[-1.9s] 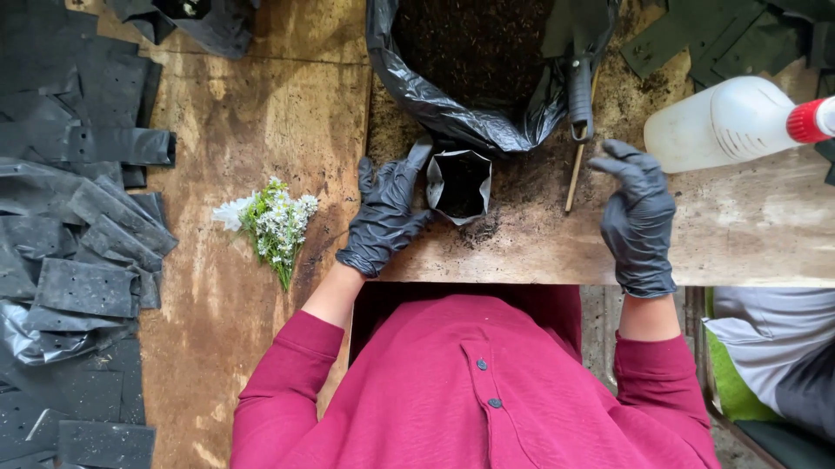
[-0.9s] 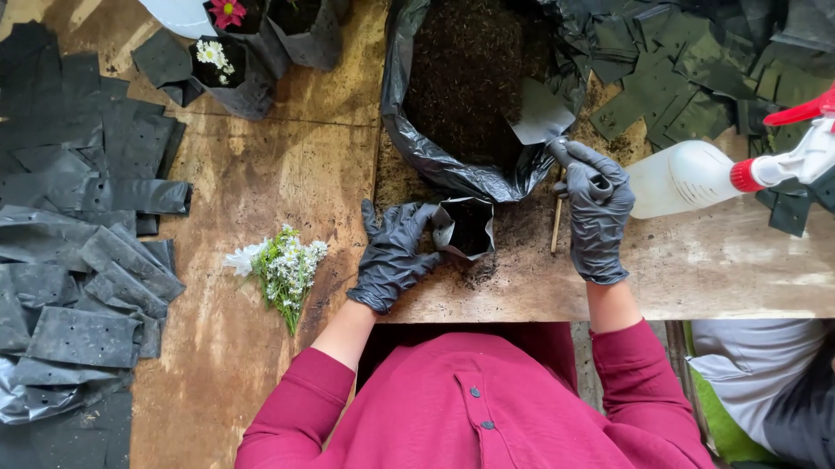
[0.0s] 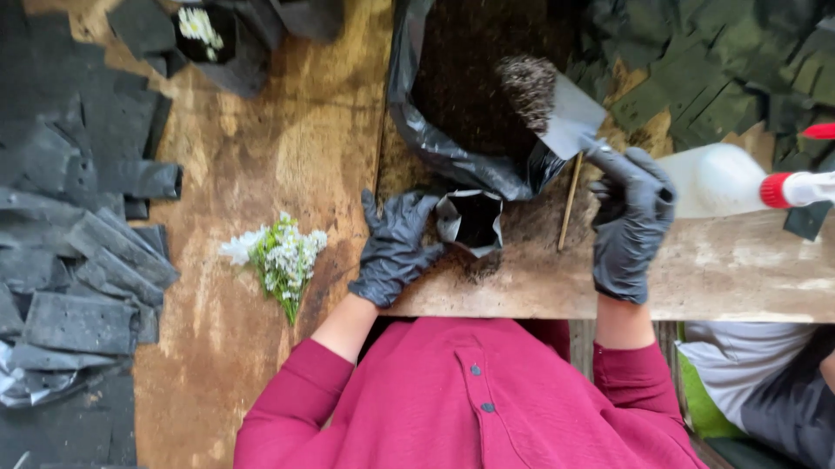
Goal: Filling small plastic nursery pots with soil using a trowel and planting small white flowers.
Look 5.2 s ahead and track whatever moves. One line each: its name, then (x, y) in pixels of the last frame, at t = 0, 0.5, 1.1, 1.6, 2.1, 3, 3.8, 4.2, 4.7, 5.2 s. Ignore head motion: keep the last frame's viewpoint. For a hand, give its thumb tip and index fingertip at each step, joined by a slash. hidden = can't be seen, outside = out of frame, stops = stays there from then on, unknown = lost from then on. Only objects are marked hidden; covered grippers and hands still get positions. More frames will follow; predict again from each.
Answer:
dark hand trowel: (582, 138) (590, 252) (553, 243) (555, 177) (506, 159) (500, 130) (582, 256) (551, 258) (562, 128) (559, 156)
left hand: (444, 244)/(440, 193) (453, 250)/(436, 187) (446, 246)/(468, 233) (446, 250)/(457, 242) (450, 248)/(459, 237) (439, 238)/(460, 231) (424, 235)/(453, 235) (420, 236)/(453, 235) (426, 237)/(453, 236) (431, 237)/(452, 234)
right hand: (624, 165)/(627, 154) (662, 275)/(657, 258) (600, 256)/(597, 250) (602, 184)/(596, 176) (549, 169)/(546, 159) (542, 158)/(545, 145) (651, 278)/(641, 268) (598, 294)/(591, 275) (602, 158)/(605, 150) (597, 186)/(606, 181)

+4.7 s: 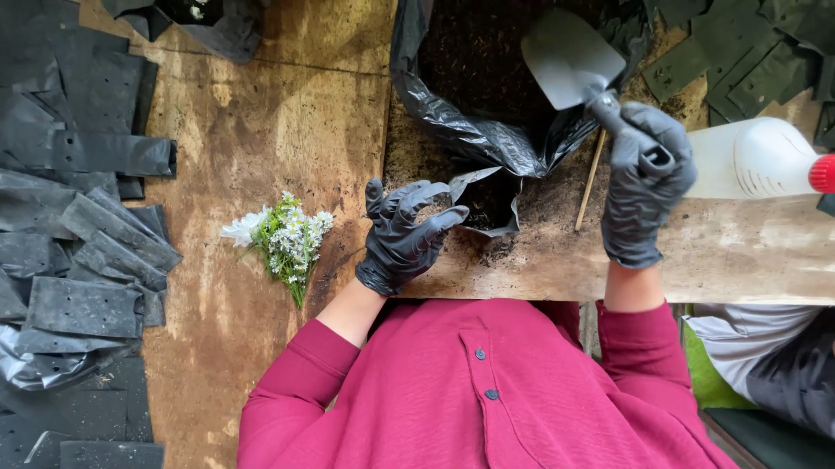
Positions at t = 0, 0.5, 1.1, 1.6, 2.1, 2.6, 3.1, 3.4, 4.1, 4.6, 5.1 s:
dark hand trowel: (594, 94) (587, 127) (578, 113) (617, 218) (588, 248) (596, 155) (561, 114) (543, 107) (604, 233) (609, 241) (555, 42)
left hand: (435, 214)/(465, 214) (441, 214)/(464, 211) (454, 218)/(463, 212) (432, 212)/(464, 211) (433, 215)/(467, 216) (431, 218)/(467, 216) (451, 224)/(464, 218) (448, 226)/(465, 216) (437, 216)/(465, 215) stops
right hand: (635, 127)/(639, 119) (626, 159)/(636, 154) (620, 137)/(624, 127) (694, 249)/(687, 230) (629, 270)/(609, 267) (648, 167)/(638, 157) (600, 129)/(599, 120) (585, 125)/(592, 115) (673, 262)/(666, 242) (665, 291)/(653, 261) (558, 97)/(572, 79)

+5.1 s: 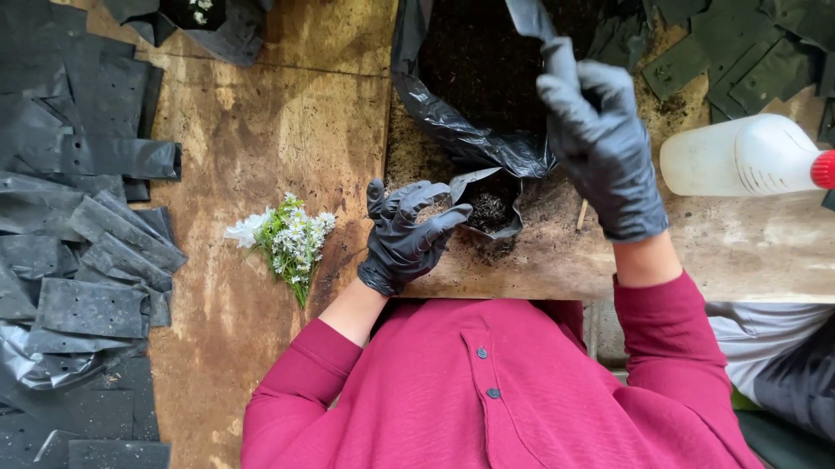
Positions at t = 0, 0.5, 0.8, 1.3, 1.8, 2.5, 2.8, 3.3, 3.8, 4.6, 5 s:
dark hand trowel: (551, 42) (579, 141) (542, 132) (529, 110) (581, 149) (586, 234) (604, 241) (574, 144) (529, 119) (606, 189) (586, 236)
left hand: (442, 215)/(468, 212) (445, 219)/(455, 198) (448, 222)/(466, 214) (449, 220)/(466, 214) (443, 221)/(462, 209) (437, 218)/(466, 218) (443, 217)/(466, 215) (441, 218)/(466, 212) (465, 222)/(459, 210) (434, 212)/(465, 208) (436, 212)/(463, 208)
right hand: (555, 96)/(569, 78) (596, 176)/(603, 158) (571, 149)/(569, 136) (569, 125)/(568, 110) (636, 175)/(630, 158) (634, 259)/(614, 254) (638, 285)/(635, 274) (607, 166)/(600, 160) (566, 140)/(560, 122) (672, 224)/(661, 209) (640, 282)/(622, 269)

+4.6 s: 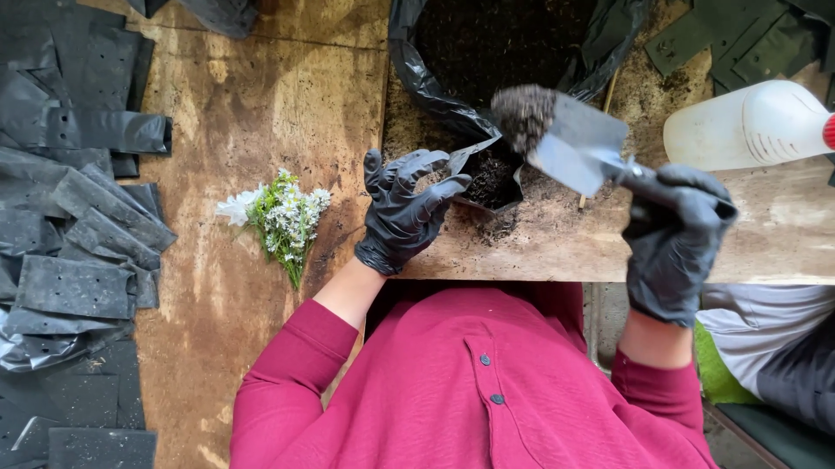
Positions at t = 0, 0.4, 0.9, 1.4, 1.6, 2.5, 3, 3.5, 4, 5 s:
thin wooden stick: (608, 99) (608, 99) (608, 99) (608, 99) (608, 99) (608, 99) (608, 99) (608, 99) (631, 131) (594, 215)
dark hand trowel: (611, 162) (590, 208) (635, 169) (542, 93) stops
left hand: (434, 186)/(466, 181) (436, 187)/(464, 182) (437, 187)/(466, 180) (439, 185)/(466, 173) (449, 198)/(462, 188) (478, 215)/(468, 138) (486, 229)/(469, 131) (494, 225)/(471, 135) (502, 211)/(474, 132) (485, 213)/(501, 213)
right hand: (680, 191)/(668, 177) (647, 250)/(628, 238) (687, 217)/(668, 205) (571, 149)/(591, 121) (524, 163)/(514, 133) (556, 191)/(562, 154) (504, 208)/(542, 146) (502, 224)/(535, 169) (610, 190)/(626, 155) (595, 200)/(571, 194)

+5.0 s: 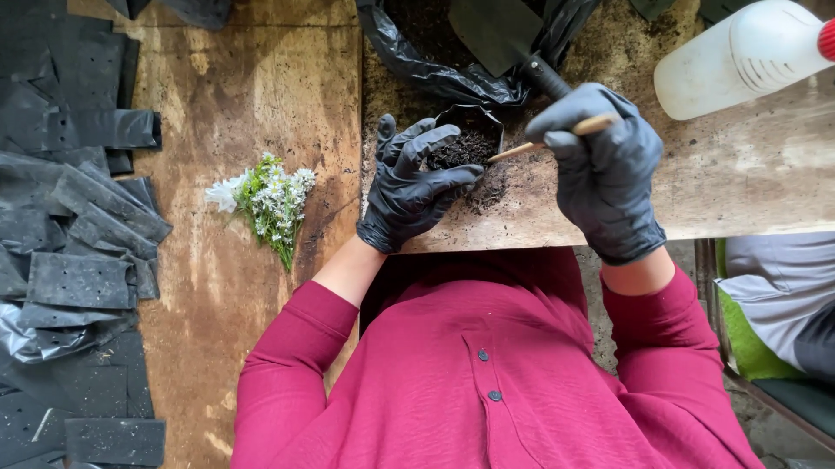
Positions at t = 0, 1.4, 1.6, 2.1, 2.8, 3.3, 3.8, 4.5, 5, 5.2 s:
thin wooden stick: (548, 141) (534, 144) (516, 152) (622, 115) (608, 102) stops
small white flower sprig: hidden hidden hidden hidden hidden hidden hidden (491, 154) (482, 114) (464, 121)
left hand: (463, 175)/(480, 174) (405, 147)/(413, 116) (418, 159)/(419, 104) (465, 205)/(434, 111) (260, 211)/(249, 203) (272, 243)/(248, 226) (230, 224)/(233, 221) (464, 185)/(473, 186) (411, 155)/(411, 138) (414, 153)/(418, 133)
right hand: (551, 129)/(535, 134) (553, 148)/(529, 143) (541, 168)/(515, 154) (603, 156)/(607, 135) (622, 169)/(601, 138) (617, 165)/(598, 147) (611, 159)/(609, 146) (468, 177)/(473, 147) (457, 122)/(484, 98) (444, 116)/(469, 86)

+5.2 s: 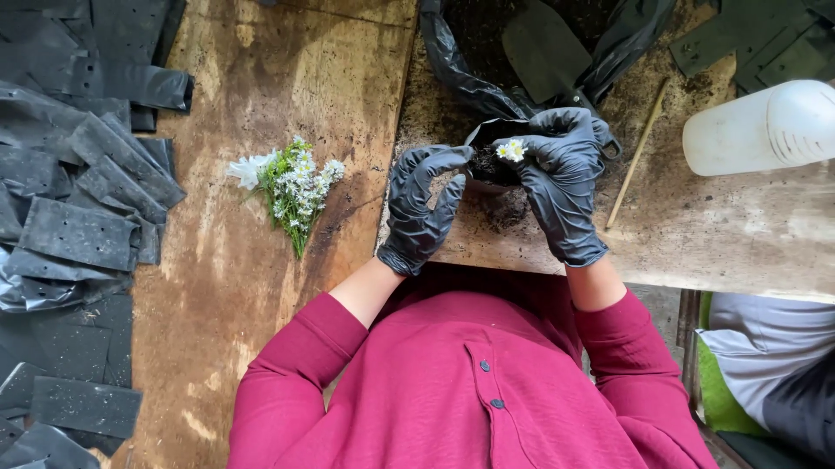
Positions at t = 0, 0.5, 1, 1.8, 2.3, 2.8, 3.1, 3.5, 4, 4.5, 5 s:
white spray bottle with red nozzle: (772, 129) (772, 129) (772, 129) (772, 129) (772, 129) (772, 129) (792, 121) (699, 223) (650, 218) (629, 217) (625, 216)
left hand: (458, 173)/(465, 155) (462, 171)/(468, 153) (461, 171)/(469, 158) (485, 183)/(484, 170) (510, 194)/(472, 110) (475, 188)/(468, 113) (489, 181)/(469, 110) (414, 135)/(401, 74) (398, 124)/(387, 80) stops
right hand: (490, 141)/(519, 118) (496, 140)/(524, 105) (494, 152)/(511, 117) (539, 172)/(524, 142) (482, 187)/(540, 110) (815, 150)/outside outside (678, 209)/(677, 160) (611, 207)/(606, 174) (596, 199)/(594, 170) (586, 187)/(588, 158)

